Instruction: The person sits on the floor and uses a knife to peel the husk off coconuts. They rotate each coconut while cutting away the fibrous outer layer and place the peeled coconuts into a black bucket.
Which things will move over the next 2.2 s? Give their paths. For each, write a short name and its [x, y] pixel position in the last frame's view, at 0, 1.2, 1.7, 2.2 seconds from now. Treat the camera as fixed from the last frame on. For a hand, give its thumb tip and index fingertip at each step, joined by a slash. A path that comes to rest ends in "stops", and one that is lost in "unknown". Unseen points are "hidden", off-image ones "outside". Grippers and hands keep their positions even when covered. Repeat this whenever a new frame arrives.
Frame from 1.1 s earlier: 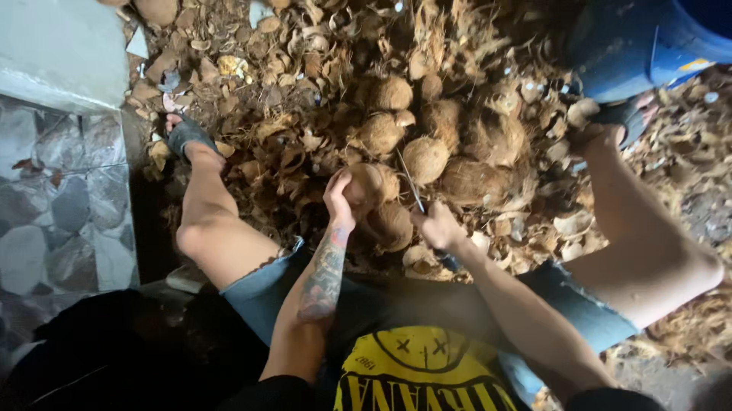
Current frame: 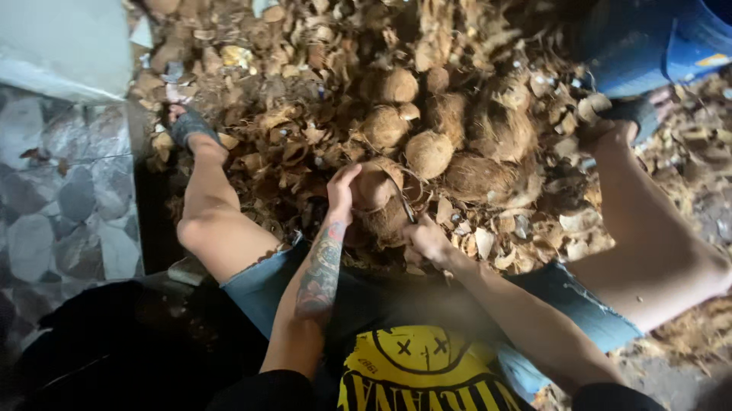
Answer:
right hand: [404, 238]/[403, 235] [417, 226]/[414, 224] [417, 236]/[416, 232] [423, 242]/[422, 238]

